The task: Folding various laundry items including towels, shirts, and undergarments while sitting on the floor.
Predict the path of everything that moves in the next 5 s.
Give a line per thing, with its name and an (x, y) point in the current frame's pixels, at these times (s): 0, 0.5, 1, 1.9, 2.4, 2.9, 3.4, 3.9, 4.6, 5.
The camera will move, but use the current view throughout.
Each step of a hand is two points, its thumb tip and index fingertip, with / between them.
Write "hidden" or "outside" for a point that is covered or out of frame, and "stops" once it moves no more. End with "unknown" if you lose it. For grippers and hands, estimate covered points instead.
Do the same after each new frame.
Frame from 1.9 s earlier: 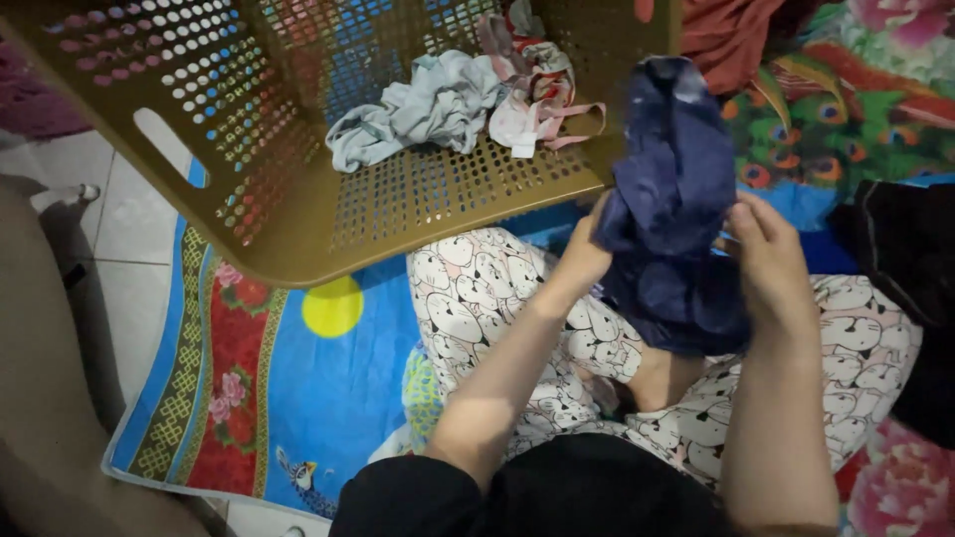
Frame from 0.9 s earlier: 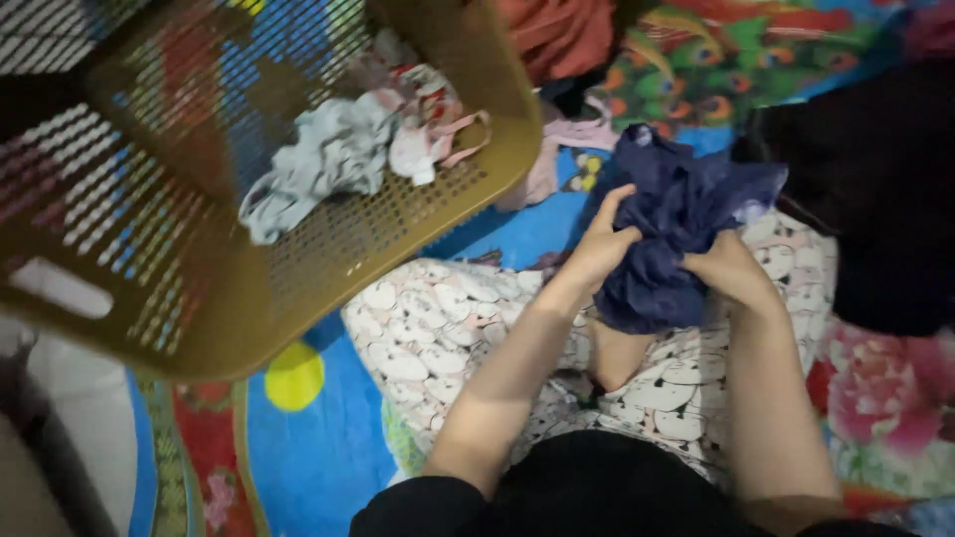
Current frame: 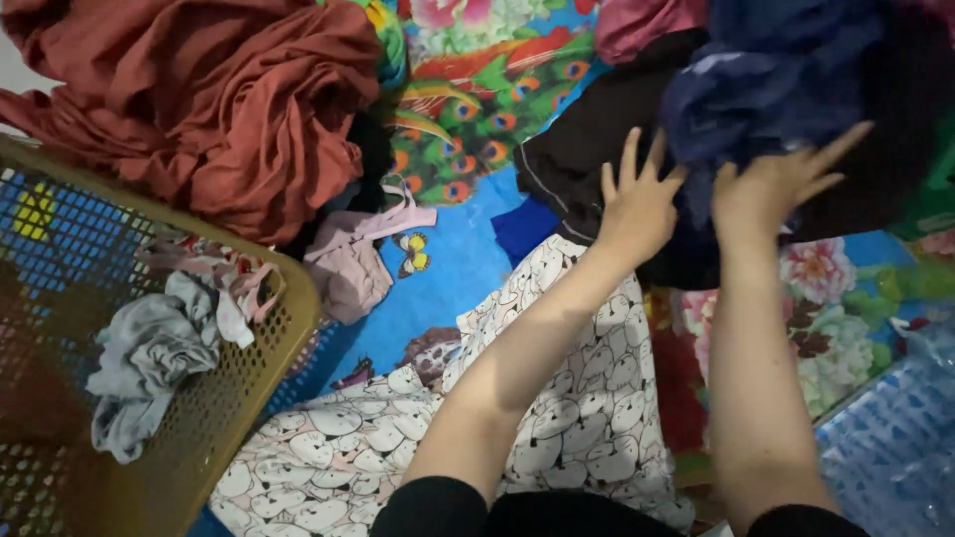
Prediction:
navy floral garment: (773, 87) (755, 84) (639, 179) hidden hidden hidden hidden hidden hidden hidden
pale blue garment: (157, 355) (157, 355) (157, 355) (146, 350) (166, 380) (144, 398) (189, 411) (230, 366) (162, 448) (193, 432)
olive-brown plastic laundry basket: (112, 358) (112, 358) (112, 358) (65, 407) (60, 423) stops
left hand: (661, 209)/(693, 166) (667, 184)/(671, 134) (551, 218)/(540, 163) (129, 374)/(78, 382) (200, 435)/(192, 410) (145, 485)/(157, 472) (225, 501)/(237, 486) (101, 449)/(119, 432) outside (270, 490)/(280, 463)
right hand: (722, 157)/(805, 112) (732, 127)/(806, 106) unknown

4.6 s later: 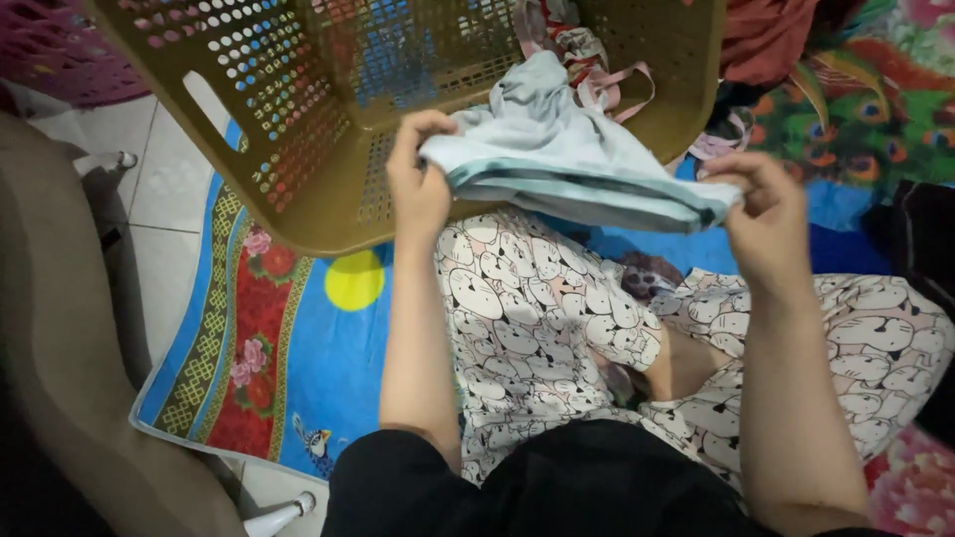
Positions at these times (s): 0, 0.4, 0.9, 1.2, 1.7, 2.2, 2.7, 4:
pale blue garment: (567, 157) (567, 167) (681, 247) (747, 228) (897, 128) outside outside (785, 15)
white bra with pink trim: (597, 82) (597, 82) (597, 82) (597, 82) (597, 82) (597, 82) (581, 74) (550, 173)
left hand: (453, 144)/(455, 127) (615, 257)/(638, 245) (535, 211)/(582, 214) (728, 245)/(718, 214) (827, 159)/(849, 116) outside (580, 86)/(608, 65) (554, 149)/(560, 177)
right hand: (709, 199)/(705, 171) (653, 181)/(614, 186) (783, 294)/(787, 268) (825, 258)/(811, 183) (792, 179)/(882, 100) outside outside (582, 200)/(575, 201)

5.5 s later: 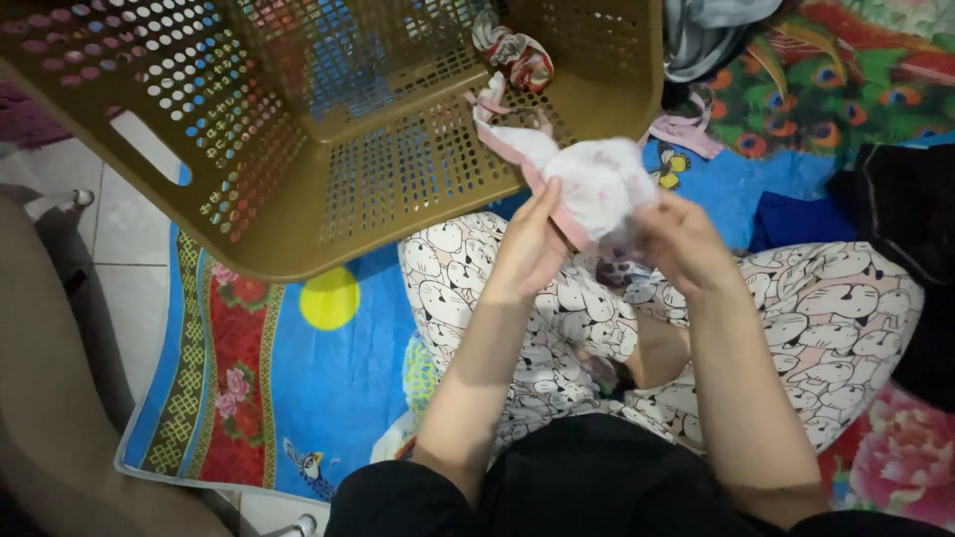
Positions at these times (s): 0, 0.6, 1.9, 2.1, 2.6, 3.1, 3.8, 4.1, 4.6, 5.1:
white bra with pink trim: (585, 182) (599, 179) (652, 163) (656, 164) (659, 180) (737, 242) outside outside outside outside
left hand: (555, 174)/(573, 170) (506, 138)/(525, 128) (419, 161)/(429, 141) (415, 161)/(439, 140) (469, 160)/(505, 140) (749, 232)/(753, 233) (871, 207)/(896, 202) outside outside outside
right hand: (635, 196)/(630, 196) (661, 235)/(661, 227) (919, 181)/(895, 207) (916, 186)/(893, 209) (861, 181)/(848, 172) (776, 219)/(771, 223) outside outside outside outside

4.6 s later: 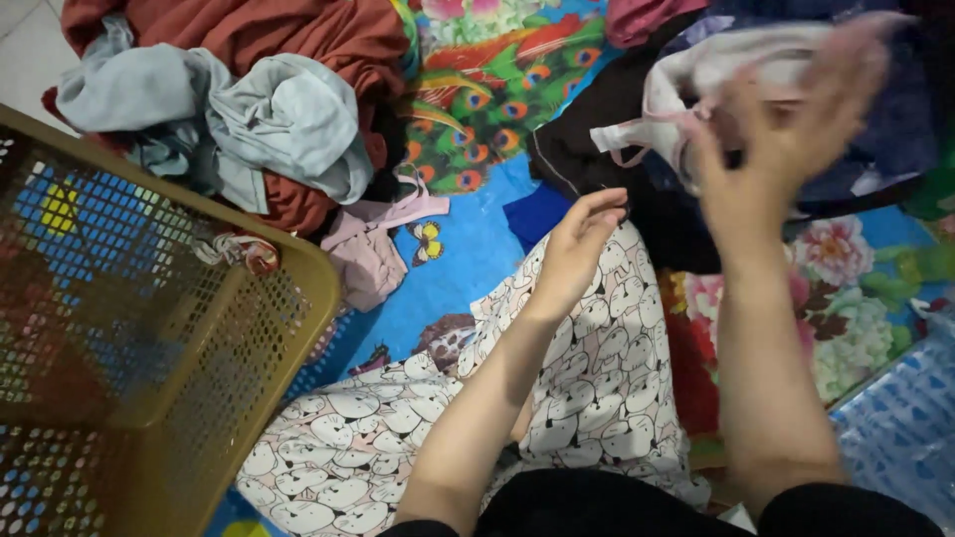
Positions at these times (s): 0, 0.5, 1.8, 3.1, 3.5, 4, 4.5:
white bra with pink trim: (739, 87) (718, 80) hidden hidden (573, 163) stops
pastel underwear with red trim: (242, 251) (242, 251) (242, 251) (250, 352) (297, 353) (368, 338) (363, 346)
olive-brown plastic laundry basket: (122, 346) (122, 346) (118, 386) (98, 408) stops
left hand: (611, 213)/(623, 190) (593, 198)/(605, 178) (256, 330)/(260, 323) (68, 405)/(51, 395) (146, 387)/(129, 351) (282, 453)/(307, 420) (237, 423)/(232, 354)
right hand: (723, 107)/(770, 57) (687, 107)/(701, 84) (259, 354)/(254, 350) (246, 343)/(261, 349) (269, 339)/(271, 336) (308, 354)/(360, 180) (395, 311)/(381, 221)

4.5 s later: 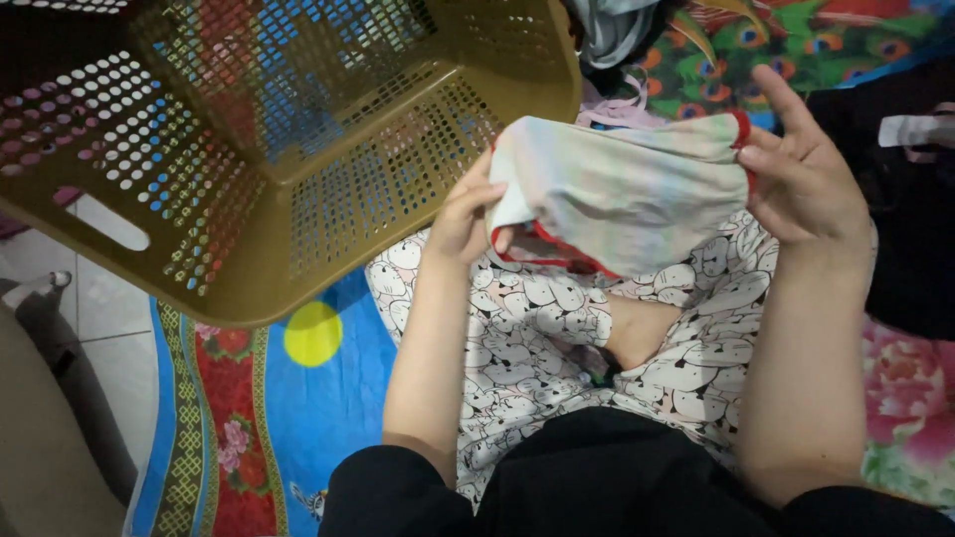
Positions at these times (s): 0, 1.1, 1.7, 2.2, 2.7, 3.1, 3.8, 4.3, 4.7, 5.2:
pastel underwear with red trim: (619, 194) (585, 190) (664, 193) (638, 186) (601, 203) (652, 169) (613, 123) stops
olive-brown plastic laundry basket: (291, 137) (291, 137) (291, 137) (291, 137) (291, 137) (291, 137) (300, 133) (317, 82) (299, 59) outside
left hand: (510, 190)/(524, 129) (540, 149)/(541, 83) (564, 212)/(567, 204) (543, 185)/(541, 166) (537, 156)/(547, 147) (564, 208)/(569, 193) (454, 189)/(460, 203) (309, 144)/(332, 154) (302, 124)/(303, 127) (231, 53)/(235, 59)
right hand: (746, 156)/(761, 67) (605, 267)/(593, 249) (711, 205)/(714, 99) (738, 139)/(734, 132) (658, 200)/(659, 200) (713, 108)/(692, 105) (532, 143)/(546, 122) (419, 77)/(453, 82) (395, 60)/(402, 57) outside

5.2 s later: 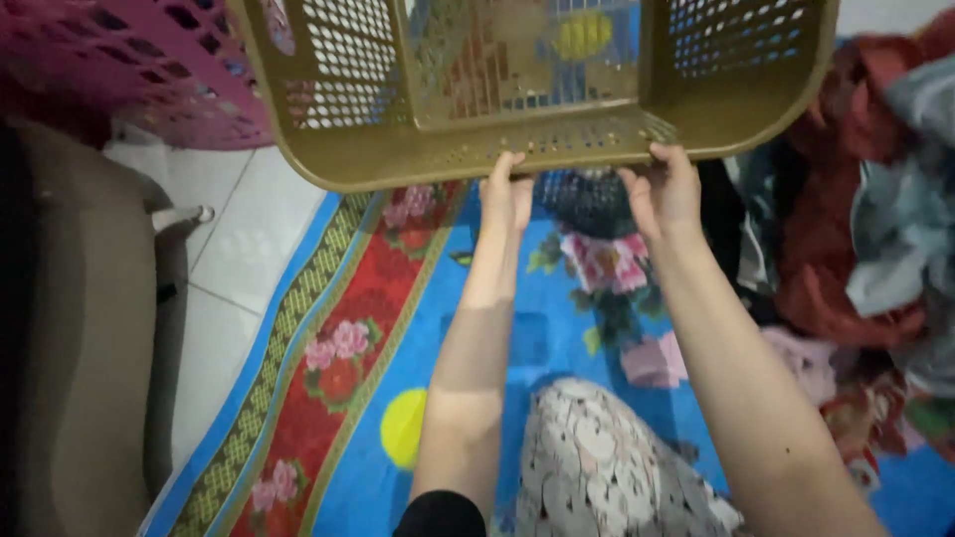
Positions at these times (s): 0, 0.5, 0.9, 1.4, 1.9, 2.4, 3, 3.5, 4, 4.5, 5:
pale blue garment: (910, 194) (910, 194) (910, 194) (910, 194) (910, 194) (853, 216) (545, 159) (523, 173) (545, 196) stops
pastel underwear with red trim: (865, 421) (865, 421) (865, 421) (865, 421) (865, 421) (865, 421) (865, 421) (865, 421) (865, 421) (845, 398) hidden
olive-brown plastic laundry basket: (530, 78) (511, 1) (488, 21) (488, 21) (488, 21) (488, 21) hidden hidden hidden hidden hidden
bundle of rust-red and dark clothes: (836, 201) (836, 201) (836, 201) (836, 201) (911, 245) (889, 208) (563, 153) (533, 174) (525, 225) stops
pale pink undergarments: (731, 362) (731, 362) (731, 362) (731, 362) (731, 362) (731, 362) (731, 362) (731, 362) (732, 341) (752, 341) (703, 249)
left hand: (522, 152)/(509, 145) (497, 36)/(493, 46) (521, 56)/(512, 52) (651, 175)/(658, 169) (763, 207)/(706, 206) (732, 215)/(691, 218) (519, 240)/(511, 243) (517, 295)/(517, 291) (666, 338)/(655, 314) (748, 393)/(716, 306) (703, 312)/(709, 260)
right hand: (652, 141)/(654, 135) (626, 26)/(631, 17) (612, 48)/(653, 30) (812, 192)/(808, 167) outside outside (635, 127)/(656, 128) (636, 219)/(648, 203) (736, 364)/(779, 345) (754, 366)/(781, 352) (707, 288)/(708, 277)

